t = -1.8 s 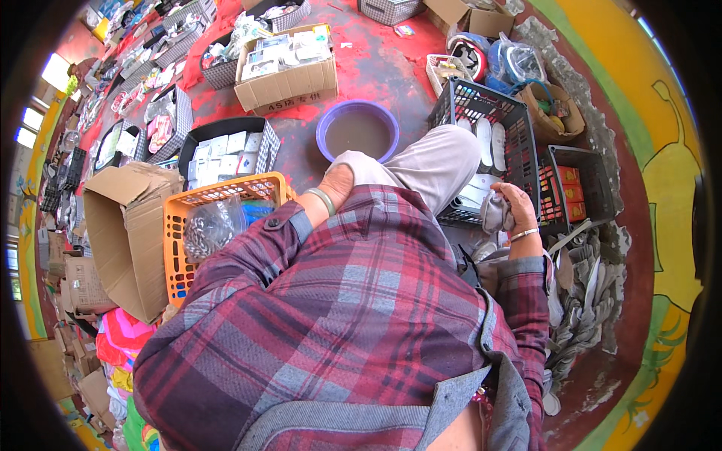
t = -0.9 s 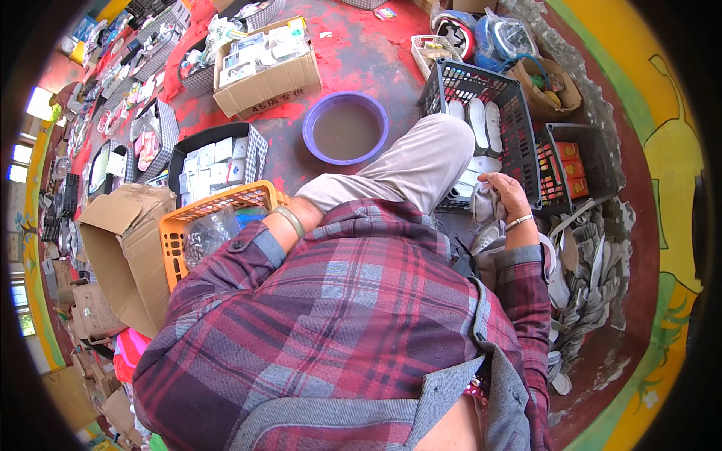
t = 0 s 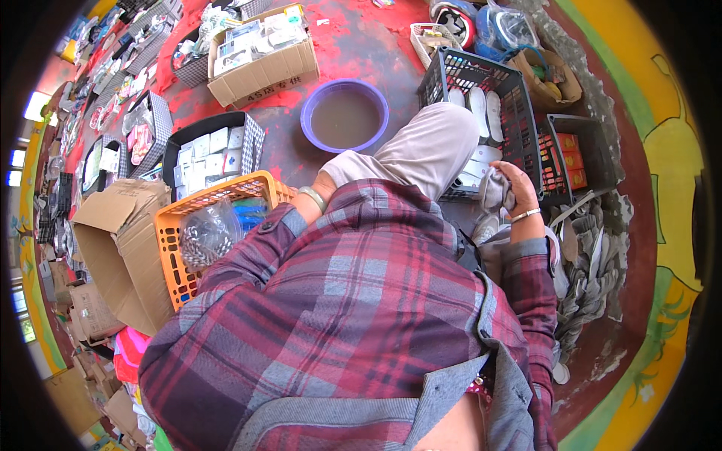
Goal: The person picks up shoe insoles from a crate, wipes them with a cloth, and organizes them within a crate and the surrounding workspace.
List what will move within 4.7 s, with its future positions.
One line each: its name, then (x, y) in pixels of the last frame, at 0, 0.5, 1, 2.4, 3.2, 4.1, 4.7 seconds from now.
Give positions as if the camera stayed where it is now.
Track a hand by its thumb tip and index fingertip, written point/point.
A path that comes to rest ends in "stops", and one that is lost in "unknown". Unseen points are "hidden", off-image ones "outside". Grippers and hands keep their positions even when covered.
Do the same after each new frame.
grey wiping cloth: (495, 189) (506, 193) (527, 183) (462, 191) (461, 190) (463, 195) (471, 205)
left hand: (379, 193)/(376, 187) (350, 218)/(339, 215) (361, 177)/(354, 176) (467, 193)/(476, 188) (468, 190)/(477, 186) (467, 190)/(476, 188) (474, 209)/(480, 204)
right hand: (504, 164)/(495, 165) (519, 166)/(509, 165) (554, 165)/(543, 155) (474, 303)/(480, 299) (468, 315)/(463, 308) (487, 325)/(483, 323) (440, 350)/(437, 343)

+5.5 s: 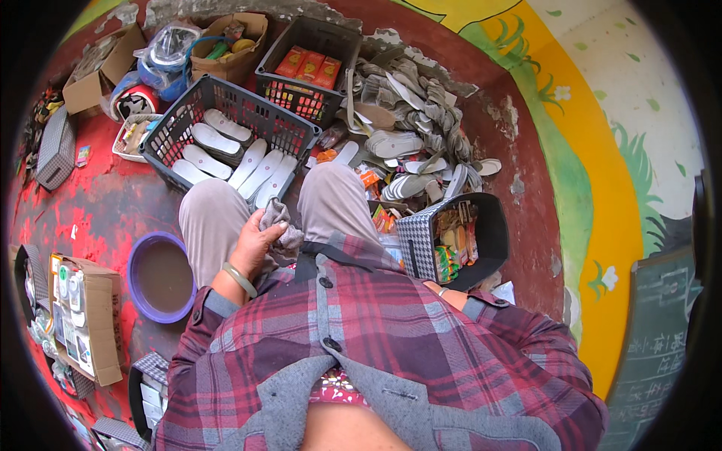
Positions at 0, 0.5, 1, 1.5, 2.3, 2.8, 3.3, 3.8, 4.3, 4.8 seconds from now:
left hand: (283, 224)/(281, 214) (282, 225)/(280, 211) (281, 224)/(279, 213) (278, 224)/(278, 212) (278, 224)/(277, 212) (277, 225)/(276, 212) (267, 229)/(264, 217) (282, 233)/(281, 221) stops
right hand: (410, 299)/(408, 298) (388, 287)/(391, 282) (397, 292)/(396, 293) (478, 223)/(460, 205) (411, 302)/(412, 300) (420, 308)/(409, 304) (389, 280)/(382, 286) (382, 288)/(384, 278) (398, 309)/(392, 297) (406, 311)/(397, 305)

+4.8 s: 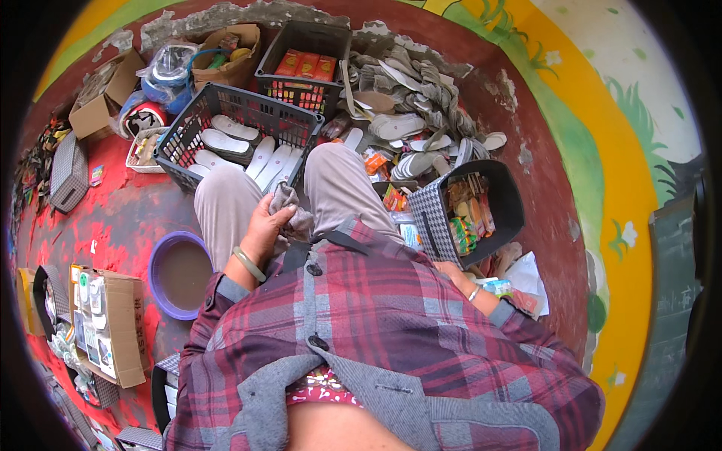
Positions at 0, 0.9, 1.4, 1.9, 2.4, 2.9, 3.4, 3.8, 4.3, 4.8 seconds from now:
grey wiping cloth: (290, 209) (291, 208) (290, 210) (290, 211) (274, 213) (288, 195) (287, 138) (300, 85) (301, 140) (301, 140)
left hand: (293, 207)/(291, 196) (293, 208)/(292, 197) (290, 209)/(289, 197) (292, 211)/(291, 198) (272, 194)/(272, 188) (267, 193)/(270, 191) (210, 178)/(216, 178) (184, 185)/(188, 201) (182, 195)/(184, 205) (207, 209)/(204, 195)
right hand: (424, 272)/(414, 268) (420, 242)/(423, 240) (407, 243)/(408, 246) (406, 254)/(405, 252) (435, 249)/(426, 249) (312, 182)/(311, 181) (319, 103)/(310, 105) (320, 69)/(311, 64) (338, 126)/(335, 125) (375, 169)/(355, 169)

